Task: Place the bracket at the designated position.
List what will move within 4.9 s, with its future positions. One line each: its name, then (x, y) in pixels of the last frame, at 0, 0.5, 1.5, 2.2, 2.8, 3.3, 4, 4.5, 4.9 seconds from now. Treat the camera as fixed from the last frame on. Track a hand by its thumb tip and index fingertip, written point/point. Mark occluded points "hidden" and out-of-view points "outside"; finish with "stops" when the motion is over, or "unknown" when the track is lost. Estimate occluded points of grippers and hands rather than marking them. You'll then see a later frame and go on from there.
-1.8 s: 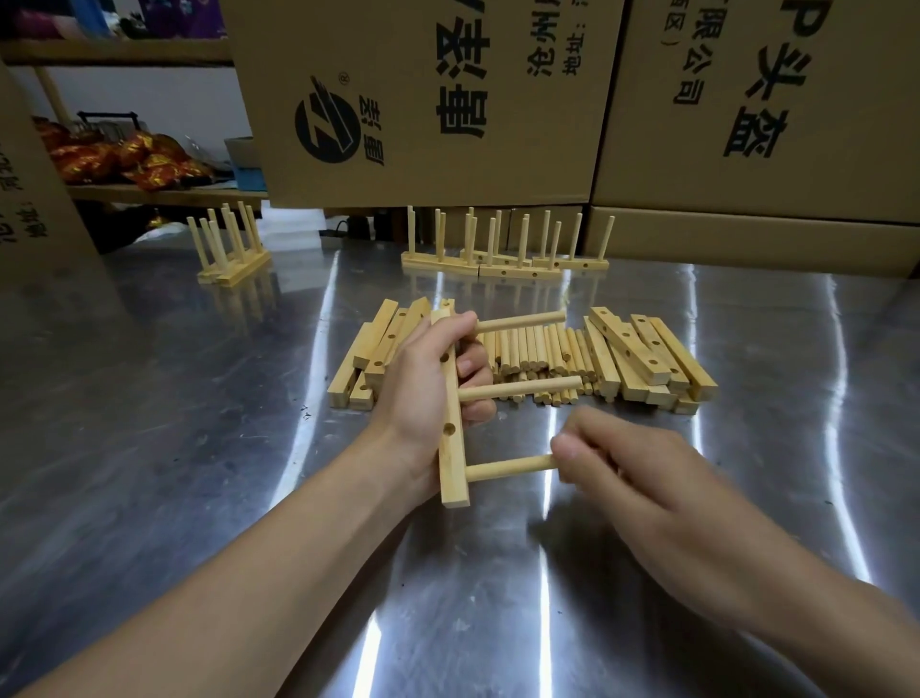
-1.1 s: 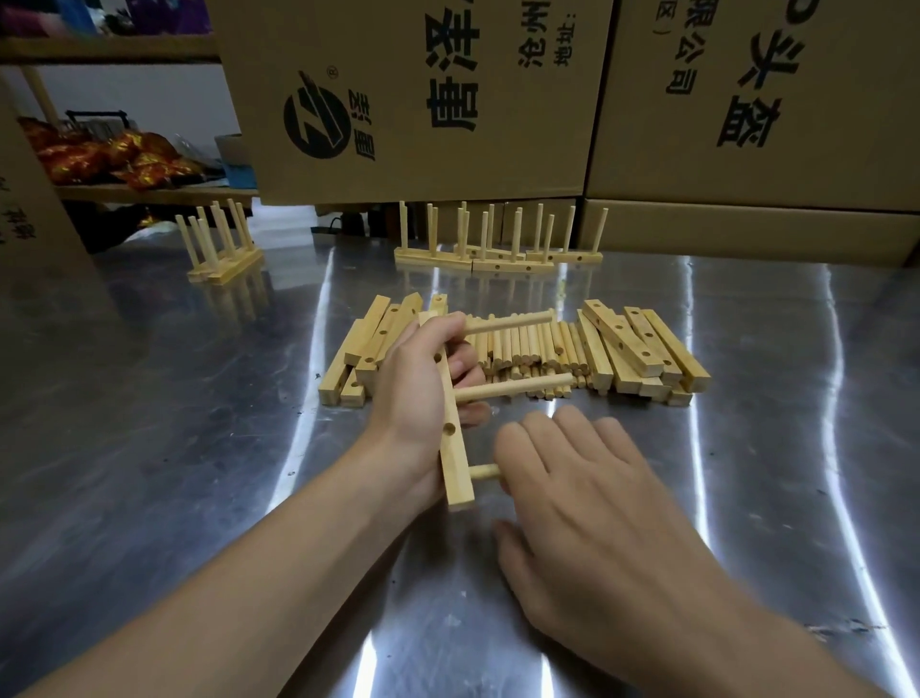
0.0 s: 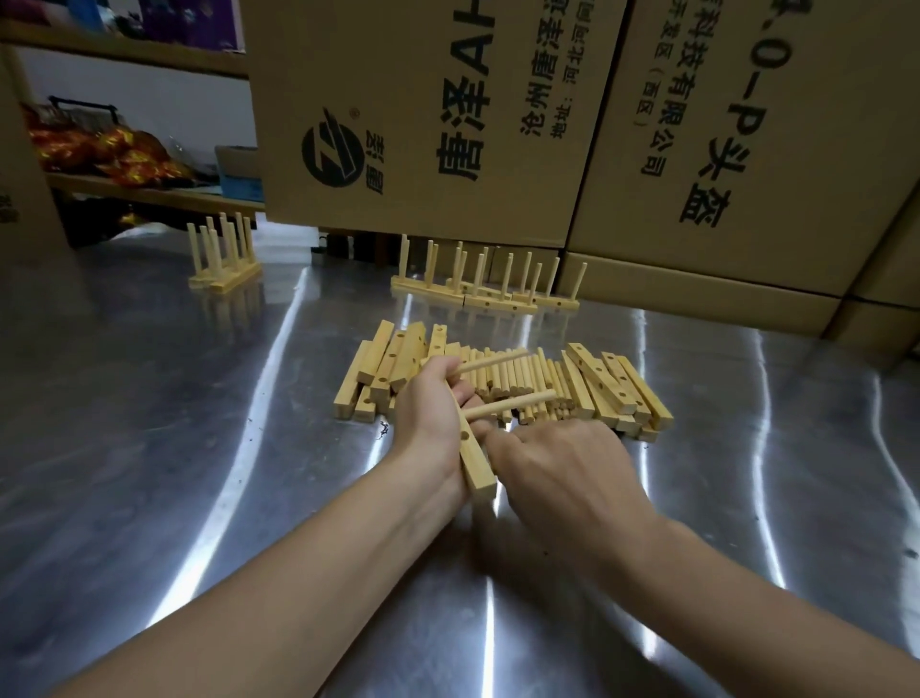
wooden bracket with three pegs: (466, 436) (462, 430) (483, 459) (469, 440) (497, 479) (467, 412) (563, 301) hidden hidden
left hand: (462, 360)/(465, 380) (450, 354)/(456, 373) (458, 354)/(460, 370) (461, 371)/(468, 393) (467, 364)/(470, 378) (437, 334)/(453, 351) (549, 367)/(549, 378) unknown
right hand: (504, 455)/(502, 456) (515, 465)/(506, 444) (514, 479)/(521, 490) (531, 423)/(537, 457) (550, 506)/(562, 508) (546, 469)/(547, 453) (607, 308)/(607, 301) unknown

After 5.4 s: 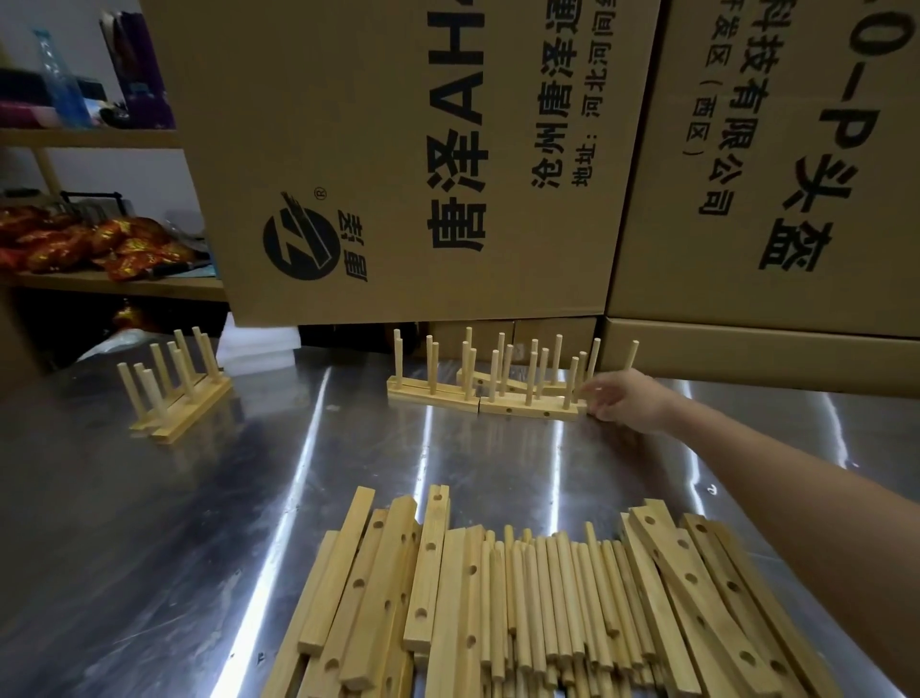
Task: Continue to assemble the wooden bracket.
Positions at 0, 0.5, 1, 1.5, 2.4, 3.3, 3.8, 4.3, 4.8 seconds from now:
wooden bar with drilled holes: (699, 597) (699, 597) (678, 577) outside outside stops
round wooden dowel: hidden hidden hidden hidden (613, 658) outside outside outside outside

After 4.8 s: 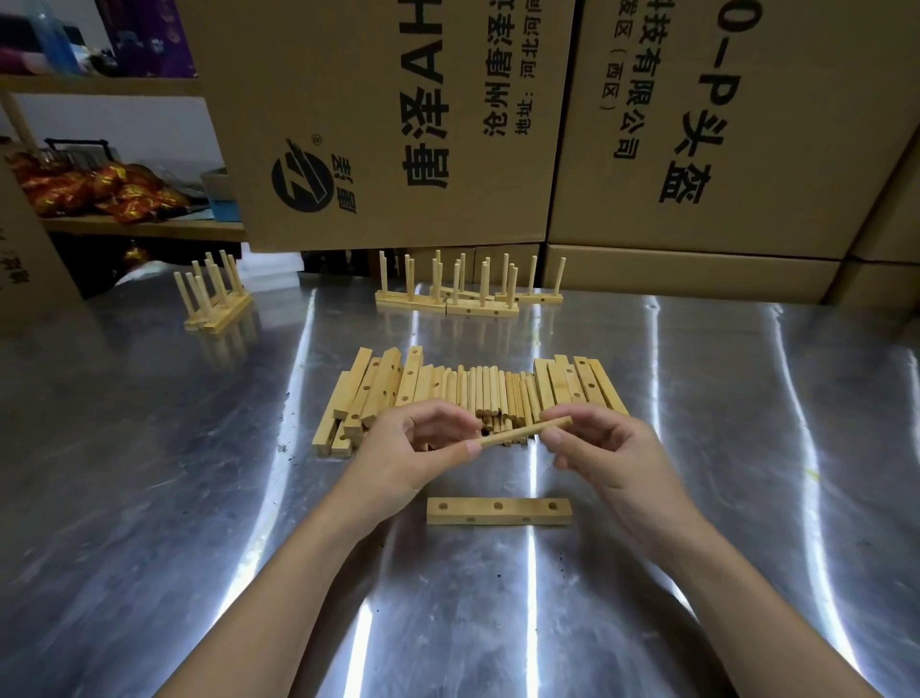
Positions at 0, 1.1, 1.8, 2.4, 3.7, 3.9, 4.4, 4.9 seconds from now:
wooden bar with drilled holes: (499, 511) (471, 471) (490, 420) (508, 458) (512, 439) (518, 450) (521, 445) (452, 542)
round wooden dowel: (523, 430) (548, 431) (534, 426) (530, 474) (540, 431) (548, 440) (555, 435) (543, 449)
left hand: (479, 447)/(480, 429) (487, 424)/(507, 415) (497, 428)/(500, 385) (506, 460)/(523, 432) (519, 435)/(520, 402) (531, 447)/(532, 411) (514, 363)/(541, 371) (582, 371)/(627, 419)
right hand: (547, 431)/(541, 415) (529, 426)/(534, 423) (530, 426)/(528, 449) (516, 525)/(544, 497) (513, 438)/(524, 448) (531, 444)/(528, 459) (562, 445)/(567, 466) (513, 502)/(515, 523)

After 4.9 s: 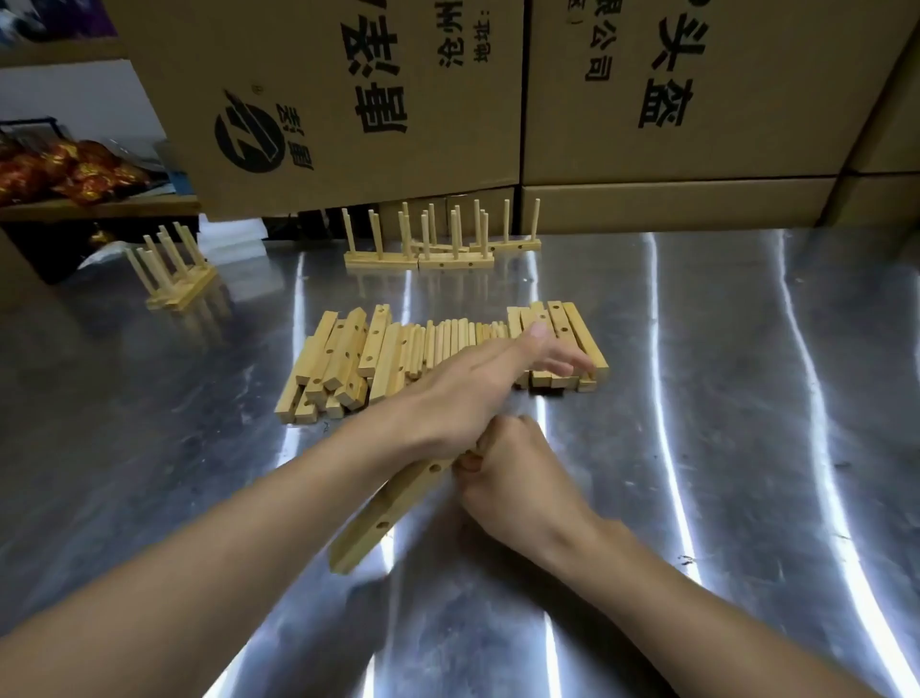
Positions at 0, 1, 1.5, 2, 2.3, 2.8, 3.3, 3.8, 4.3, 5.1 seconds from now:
wooden bar with drilled holes: (402, 496) (447, 405) (381, 380) (387, 383) (382, 377) (378, 374) (388, 376) (404, 389) (397, 392) (397, 391)
round wooden dowel: (505, 396) (471, 434) (438, 322) (351, 313) (341, 307) (333, 306) (379, 301) (403, 317) (388, 317) (403, 319)
round wooden dowel: hidden hidden hidden hidden hidden (484, 367) (473, 354) (503, 354) (508, 350) (490, 358)
left hand: (530, 308)/(586, 357) (403, 404)/(412, 396) (380, 302)/(412, 362) (382, 328)/(395, 361) (375, 319)/(387, 353) (368, 314)/(381, 352) (368, 297)/(416, 346) (449, 373)/(473, 364) (452, 388)/(460, 357) (450, 374)/(453, 361)
right hand: (476, 452)/(478, 473) (423, 483)/(481, 450) (452, 429)/(471, 424) (514, 383)/(523, 353) (501, 368)/(519, 343) (475, 389)/(476, 360) (512, 334)/(504, 327) (546, 336)/(532, 325) (554, 332)/(544, 330) (532, 347)/(535, 341)

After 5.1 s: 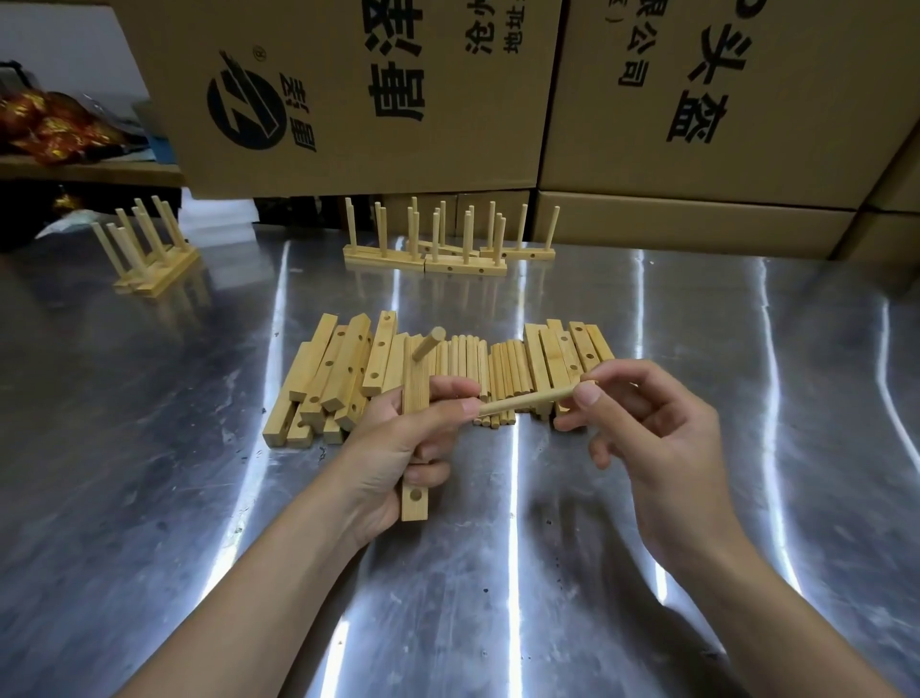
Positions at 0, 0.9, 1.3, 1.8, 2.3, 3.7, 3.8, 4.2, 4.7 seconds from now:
wooden bar with drilled holes: (415, 429) (453, 446) (460, 455) (467, 457) (459, 450) (485, 497) (471, 494) (460, 506) (454, 507)
round wooden dowel: (428, 344) (508, 369) (546, 404) (551, 398) (514, 377) (534, 408) (521, 403) (507, 407) (519, 425)
round wooden dowel: (529, 399) (500, 458) (503, 468) (500, 457) (486, 441) (511, 475) (508, 469) (493, 485) (497, 490)
left hand: (481, 415)/(481, 395) (455, 382)/(495, 406) (475, 394)/(510, 414) (481, 385)/(510, 411) (460, 383)/(487, 410) (484, 383)/(488, 440) (468, 376)/(471, 438) (455, 383)/(466, 437) (469, 377)/(468, 430)
right hand: (582, 392)/(583, 383) (498, 462)/(475, 445) (500, 473)/(498, 482) (503, 443)/(495, 482) (504, 460)/(506, 455) (511, 492)/(524, 477) (508, 477)/(542, 479) (540, 514)/(541, 511) (525, 500)/(538, 518)

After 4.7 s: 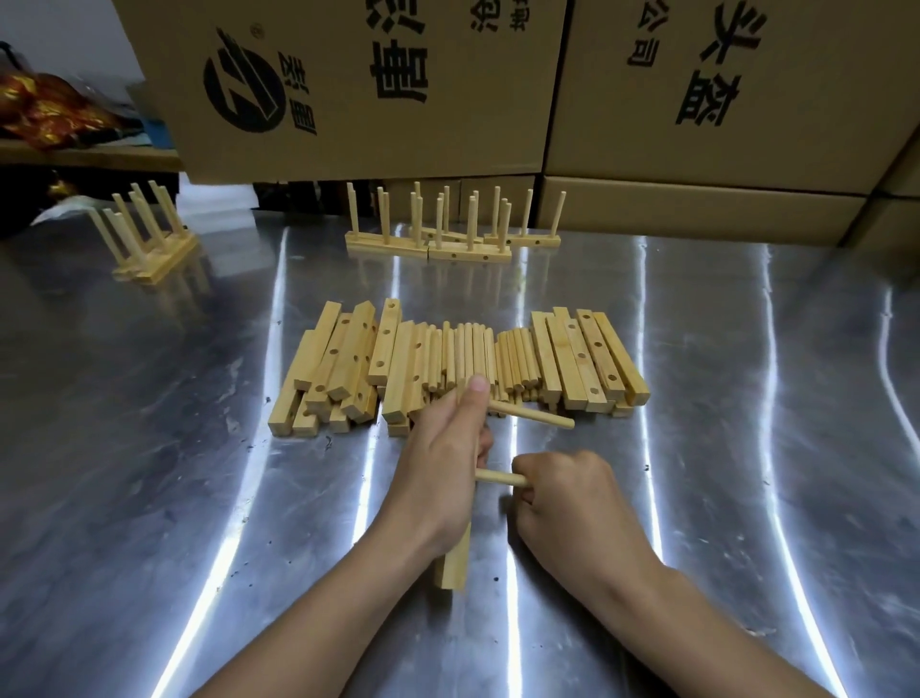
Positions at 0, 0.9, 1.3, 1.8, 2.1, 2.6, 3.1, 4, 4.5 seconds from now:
wooden bar with drilled holes: (464, 496) (385, 394) (383, 391) (390, 408) (379, 406) (351, 400) (353, 402) (357, 403) (410, 425)
round wooden dowel: (530, 413) (401, 297) (385, 295) (398, 312) (389, 311) (355, 299) (361, 302) (370, 306) (438, 326)
round wooden dowel: (506, 479) (436, 353) (418, 332) (414, 336) (400, 328) (360, 318) (366, 321) (380, 323) (453, 353)
round wooden dowel: hidden (494, 379) (495, 345) (485, 405) (475, 416) (469, 407) (472, 408) (475, 415) (496, 453)
left hand: (479, 365)/(477, 419) (333, 302)/(378, 354) (336, 315)/(379, 355) (366, 342)/(415, 355) (367, 351)/(405, 360) (337, 338)/(372, 360) (343, 338)/(375, 360) (350, 341)/(391, 356) (397, 357)/(437, 374)
right hand: (533, 488)/(549, 507) (476, 379)/(500, 372) (542, 358)/(546, 352) (529, 413)/(536, 390) (524, 422)/(524, 404) (514, 428)/(516, 411) (517, 427)/(522, 412) (515, 431)/(518, 416) (493, 460)/(506, 481)

